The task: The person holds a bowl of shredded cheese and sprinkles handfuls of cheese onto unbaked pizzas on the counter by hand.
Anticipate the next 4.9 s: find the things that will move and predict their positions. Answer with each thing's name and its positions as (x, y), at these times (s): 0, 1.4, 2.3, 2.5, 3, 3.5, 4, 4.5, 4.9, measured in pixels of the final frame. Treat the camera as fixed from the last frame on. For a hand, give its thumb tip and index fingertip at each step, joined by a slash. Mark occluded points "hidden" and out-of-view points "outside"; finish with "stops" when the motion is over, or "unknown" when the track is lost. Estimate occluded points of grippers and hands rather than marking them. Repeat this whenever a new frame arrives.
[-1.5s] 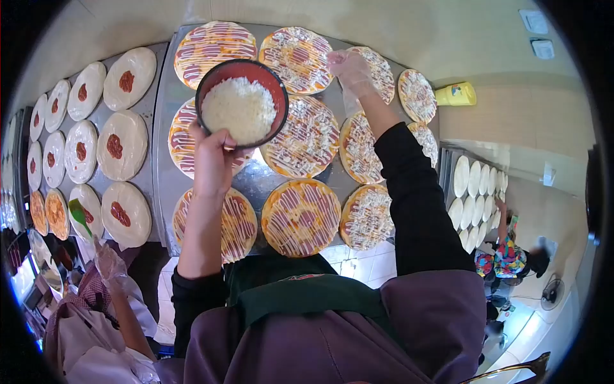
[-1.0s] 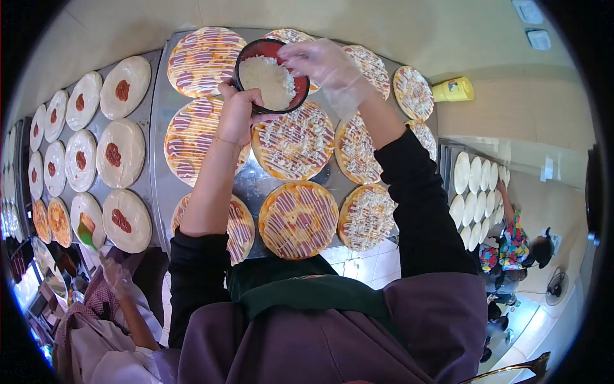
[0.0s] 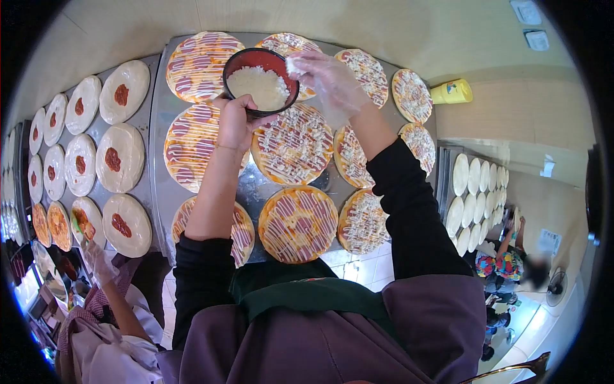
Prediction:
red and black bowl of shredded cheese: (261, 83) (207, 188) (203, 188) (202, 187) (198, 187) (190, 187) (192, 180) (209, 158) (207, 180)
left hand: (255, 102)/(239, 93) (196, 234)/(189, 198) (191, 234)/(185, 197) (190, 233)/(185, 197) (186, 233)/(182, 197) (180, 234)/(174, 197) (186, 228)/(171, 184) (196, 197)/(185, 154) (186, 214)/(176, 175)
right hand: (299, 63)/(293, 59) (303, 45)/(300, 42) (308, 48)/(300, 48) (303, 51)/(298, 47) (290, 59)/(283, 55) (281, 56)/(278, 54) (282, 42)/(281, 38) (242, 130)/(234, 121) (193, 213)/(183, 202)

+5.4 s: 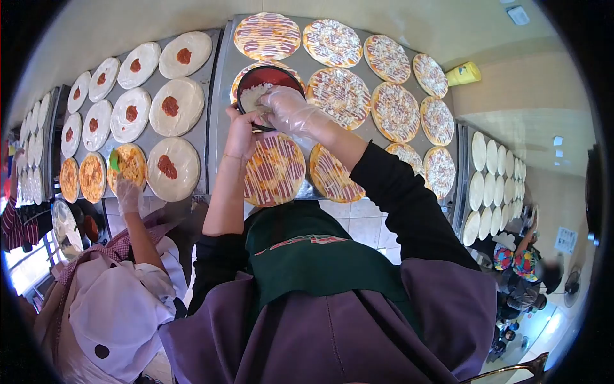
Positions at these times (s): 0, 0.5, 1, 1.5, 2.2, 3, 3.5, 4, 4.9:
red and black bowl of shredded cheese: (270, 96) (246, 101) (217, 137) (221, 161) (225, 172) (228, 175) (231, 176) (230, 175) (249, 125)
left hand: (259, 119)/(246, 104) (239, 122)/(225, 111) (212, 165)/(197, 144) (217, 194)/(198, 169) (221, 203)/(205, 181) (225, 207)/(206, 184) (227, 207)/(209, 186) (227, 206)/(211, 181) (245, 150)/(230, 135)
right hand: (269, 116)/(261, 104) (270, 88)/(267, 80) (294, 83)/(294, 75) (270, 66)/(266, 63) (257, 91)/(250, 92) (268, 115)/(261, 112) (271, 121)/(266, 122) (287, 120)/(279, 120) (251, 146)/(245, 128)

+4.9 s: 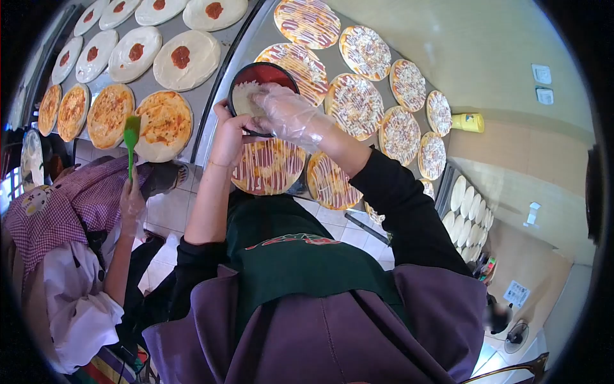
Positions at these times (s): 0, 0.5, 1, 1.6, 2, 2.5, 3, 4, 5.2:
red and black bowl of shredded cheese: (263, 97) (277, 89) (281, 82) (222, 86) (207, 106) (203, 109) (206, 114) (213, 117) (274, 83)
left hand: (251, 123)/(236, 100) (259, 115)/(251, 93) (268, 106)/(252, 84) (212, 113)/(199, 100) (196, 138)/(183, 111) (192, 143)/(177, 116) (195, 148)/(182, 121) (203, 151)/(187, 124) (264, 109)/(243, 89)
right hand: (259, 120)/(256, 98) (273, 114)/(264, 103) (269, 103)/(269, 87) (305, 82)/(302, 73) (290, 64)/(286, 61) (298, 65)/(296, 60) (305, 58)/(302, 55) (305, 88)/(302, 84) (277, 112)/(275, 98)

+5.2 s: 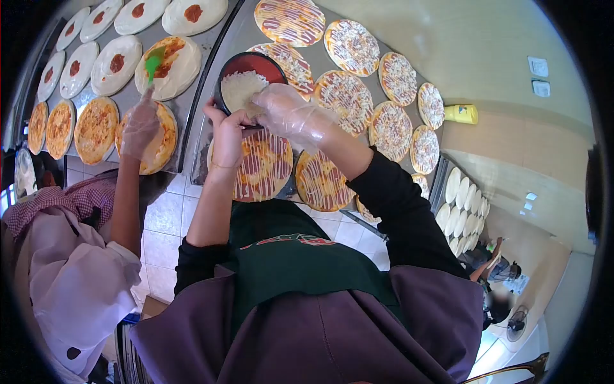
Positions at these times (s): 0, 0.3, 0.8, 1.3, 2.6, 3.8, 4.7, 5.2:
red and black bowl of shredded cheese: (252, 88) (262, 85) (233, 81) (212, 99) (210, 93) (195, 101) (201, 104) (234, 94)
left hand: (243, 118)/(221, 97) (253, 113)/(232, 92) (225, 109)/(206, 93) (199, 135)/(181, 107) (194, 127)/(180, 97) (185, 140)/(169, 111) (190, 137)/(174, 113) (222, 122)/(207, 100)
right hand: (257, 119)/(255, 104) (264, 111)/(259, 94) (305, 72)/(303, 67) (295, 96)/(294, 92) (310, 91)/(311, 87) (288, 46)/(285, 42) (260, 54)/(255, 47) (231, 120)/(224, 104)

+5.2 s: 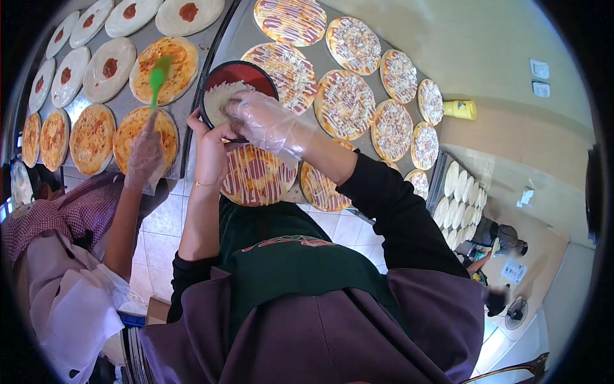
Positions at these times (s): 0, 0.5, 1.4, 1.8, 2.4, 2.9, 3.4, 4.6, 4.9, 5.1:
red and black bowl of shredded cheese: (239, 100) (229, 98) (205, 127) (201, 137) (197, 146) (203, 142) (225, 101) (285, 43) (287, 28) (271, 23)
left hand: (228, 130)/(210, 107) (220, 127)/(203, 107) (197, 165)/(175, 138) (193, 175)/(175, 146) (190, 181)/(167, 153) (194, 175)/(173, 149) (211, 135)/(192, 109) (268, 60)/(255, 43) (278, 43)/(263, 31) (261, 38)/(245, 29)
right hand: (237, 127)/(229, 111) (253, 93)/(247, 85) (287, 48)/(285, 44) (265, 63)/(264, 55) (264, 92)/(257, 88) (318, 64)/(313, 57) (315, 52)/(306, 47) (271, 65)/(268, 53) (288, 28)/(285, 21) (310, 13)/(309, 8)

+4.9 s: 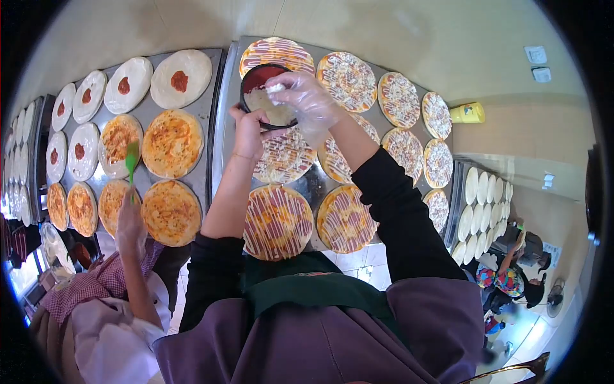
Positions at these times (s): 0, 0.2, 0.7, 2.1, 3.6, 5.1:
red and black bowl of shredded cheese: (272, 96) (255, 94) (216, 145) (208, 186) (209, 162) (256, 97)
left hand: (266, 117)/(250, 102) (249, 114)/(233, 104) (207, 180)/(189, 151) (201, 226)/(183, 191) (205, 199)/(183, 168) (247, 118)/(233, 97)
right hand: (271, 99)/(267, 90) (291, 71)/(288, 65) (300, 50)/(300, 45) (261, 70)/(253, 71) (263, 76)/(259, 76) (264, 112)/(255, 100)

